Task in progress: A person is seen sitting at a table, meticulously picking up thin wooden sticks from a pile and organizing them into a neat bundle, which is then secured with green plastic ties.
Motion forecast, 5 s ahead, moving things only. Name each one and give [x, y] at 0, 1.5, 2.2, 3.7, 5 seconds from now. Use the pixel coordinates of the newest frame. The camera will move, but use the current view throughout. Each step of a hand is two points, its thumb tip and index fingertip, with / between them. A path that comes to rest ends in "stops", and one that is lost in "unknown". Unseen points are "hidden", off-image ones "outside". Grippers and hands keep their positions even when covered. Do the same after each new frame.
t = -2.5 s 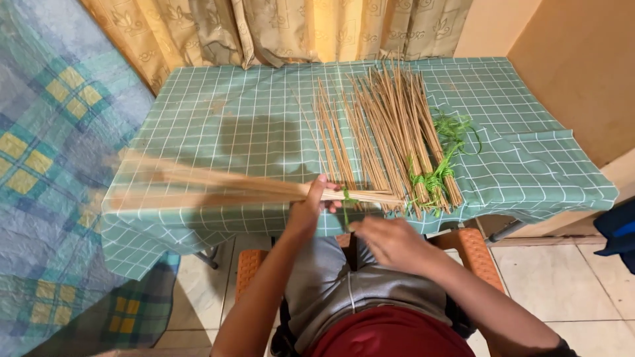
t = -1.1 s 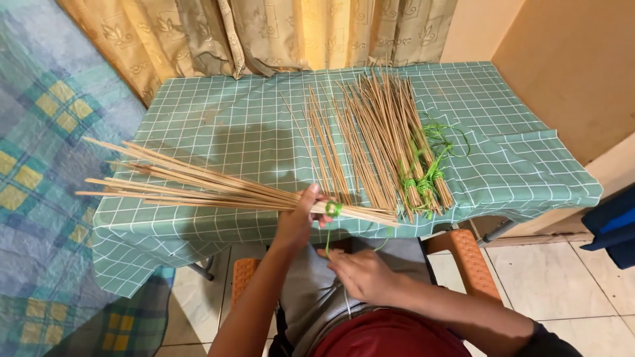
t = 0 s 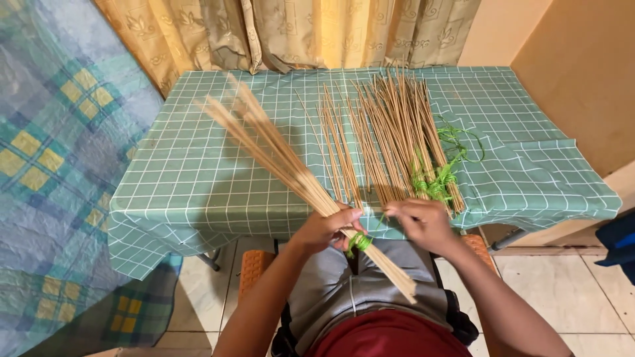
tied bundle of wooden sticks: [310, 190] [261, 184] [260, 189] [306, 193] [284, 191]
green plastic tie: [360, 241] [344, 208] [352, 214] [360, 240] [353, 225]
left hand: [359, 211]/[360, 227] [328, 186]/[336, 203] [335, 189]/[342, 204] [355, 206]/[358, 222] [334, 195]/[341, 211]
right hand: [390, 213]/[389, 219] [379, 254]/[366, 249] [362, 245]/[352, 238] [390, 216]/[381, 212] [366, 234]/[361, 236]

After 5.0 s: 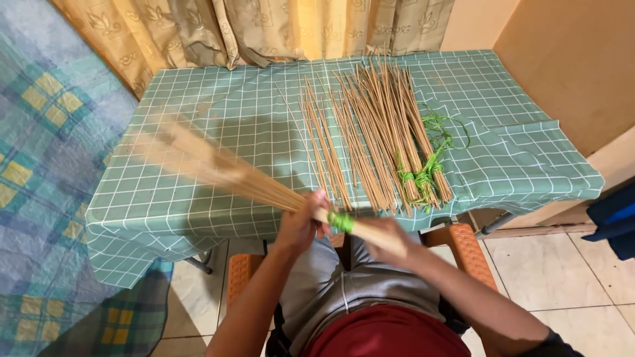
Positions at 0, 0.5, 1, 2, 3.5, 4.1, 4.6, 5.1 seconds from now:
tied bundle of wooden sticks: [268, 192] [235, 208] [245, 199] [244, 203] [234, 205] [225, 217] [231, 194] [240, 184]
green plastic tie: [341, 222] [352, 215] [352, 211] [347, 216] [358, 218] [361, 225] [355, 223] [341, 216]
left hand: [320, 193]/[328, 208] [345, 206]/[345, 202] [349, 202]/[344, 198] [347, 204]/[345, 197] [366, 215]/[363, 223] [366, 221]/[364, 229] [359, 213]/[356, 218] [335, 195]/[334, 202]
right hand: [355, 231]/[351, 233] [362, 211]/[359, 212] [363, 209]/[370, 191] [357, 215]/[354, 212] [368, 216]/[357, 205] [373, 218]/[360, 206] [371, 220]/[364, 211] [366, 225]/[363, 219]

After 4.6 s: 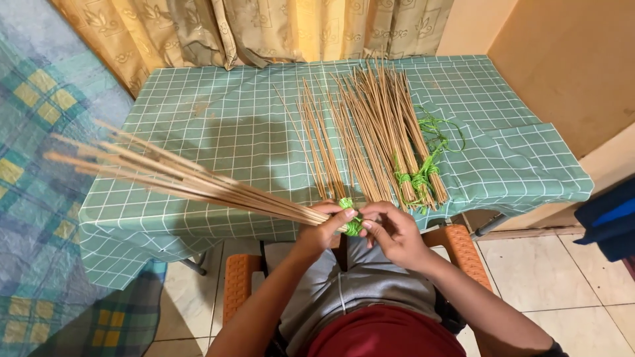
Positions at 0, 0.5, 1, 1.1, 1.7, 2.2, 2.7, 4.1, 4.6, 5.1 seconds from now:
tied bundle of wooden sticks: [228, 193] [237, 184] [288, 149] [322, 127] [393, 135] [381, 150] [381, 150] [381, 150] [378, 151] [397, 142]
green plastic tie: [351, 223] [335, 218] [375, 214] [395, 199] [436, 174] [420, 182] stops
long green plastic tie: [442, 129] [442, 129] [442, 129] [442, 129] [442, 129] [447, 131] [486, 89] [342, 188] [337, 176] [352, 174]
left hand: [355, 213]/[352, 218] [331, 195]/[330, 202] [339, 206]/[333, 179] [324, 198]/[321, 176] [315, 199]/[321, 180] [322, 202]/[328, 194] [329, 203]/[331, 195] [231, 185]/[281, 205] [239, 185]/[287, 200] [246, 186]/[290, 199]
right hand: [367, 221]/[360, 211] [361, 225]/[359, 220] [359, 231]/[355, 203] [370, 214]/[370, 189] [427, 167]/[431, 165] [474, 139]/[470, 140] [543, 15]/[536, 10] [322, 223]/[322, 210] [381, 189]/[381, 175] [404, 175]/[399, 166]

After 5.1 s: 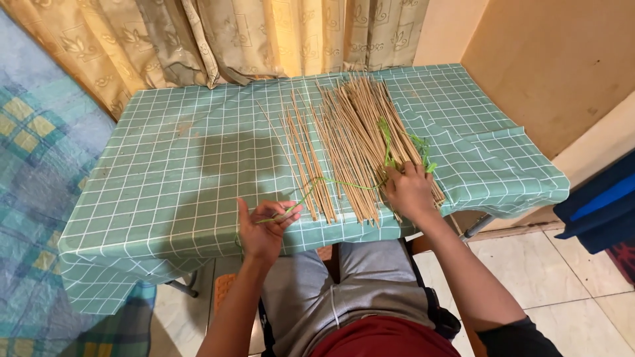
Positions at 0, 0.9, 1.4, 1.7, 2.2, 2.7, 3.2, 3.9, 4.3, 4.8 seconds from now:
long green plastic tie: [339, 182] [359, 205] [434, 147] [440, 132] stops
small bunch of thin wooden sticks: [344, 167] [344, 167] [344, 167] [344, 167] [334, 162] [336, 161] [327, 166] [292, 166] [298, 162] [296, 168]
left hand: [235, 201]/[280, 212] [271, 197]/[297, 217] [253, 199]/[276, 203] [266, 199]/[284, 204] [273, 199]/[287, 204] [292, 190]/[301, 196] [316, 195]/[327, 198] [306, 194]/[315, 193] stops
right hand: [391, 181]/[386, 172] [370, 204]/[370, 208] [480, 153]/[488, 151] [404, 174]/[403, 174] [346, 217]/[346, 202] [354, 216]/[347, 210] [344, 242]/[336, 239] [327, 264]/[320, 248] [335, 253]/[340, 239] [376, 205]/[369, 187]

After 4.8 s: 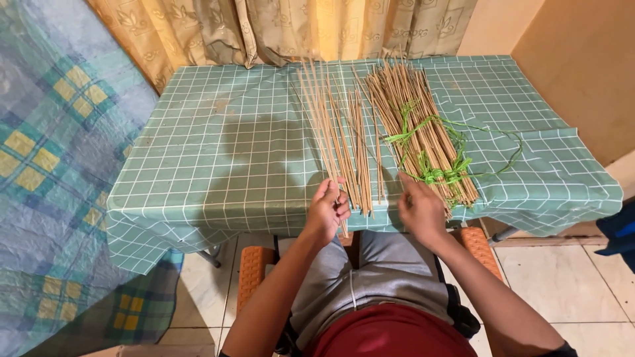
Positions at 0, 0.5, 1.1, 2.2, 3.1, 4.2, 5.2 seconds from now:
small bunch of thin wooden sticks: [326, 154] [333, 155] [329, 158] [316, 155] [334, 160] [325, 153] [301, 137]
left hand: [332, 182]/[343, 180] [341, 188]/[346, 188] [336, 188]/[335, 175] [323, 178]/[342, 183] [341, 185]/[353, 183] [332, 177]/[342, 190] [297, 168]/[319, 188]
right hand: [402, 199]/[397, 179] [373, 217]/[379, 189] [350, 252]/[356, 241] [369, 215]/[363, 211] [383, 205]/[384, 207] [345, 256]/[342, 253] [354, 231]/[358, 224]

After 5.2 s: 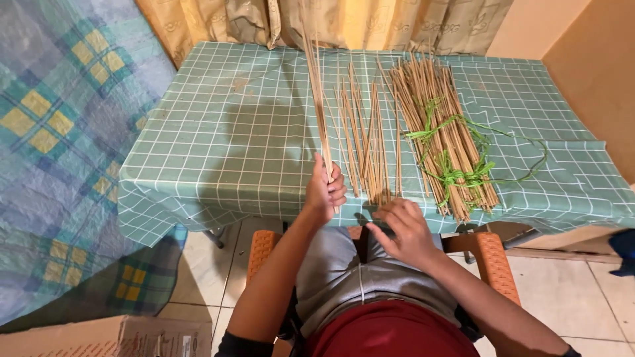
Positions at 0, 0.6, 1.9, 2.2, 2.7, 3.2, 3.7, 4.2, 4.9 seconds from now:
small bunch of thin wooden sticks: [321, 124] [329, 128] [342, 135] [342, 132] [328, 135] [328, 129] [328, 123] stops
left hand: [316, 155]/[336, 178] [316, 156]/[342, 177] [341, 164]/[356, 174] [340, 163]/[351, 179] [325, 157]/[339, 176] [326, 159]/[342, 180] stops
right hand: [369, 224]/[374, 217] [366, 215]/[349, 192] [355, 228]/[350, 227] [347, 231]/[343, 229] [345, 251]/[346, 253] [344, 249]/[336, 224] [346, 244]/[336, 221] [383, 216]/[371, 201] [390, 210]/[383, 205]

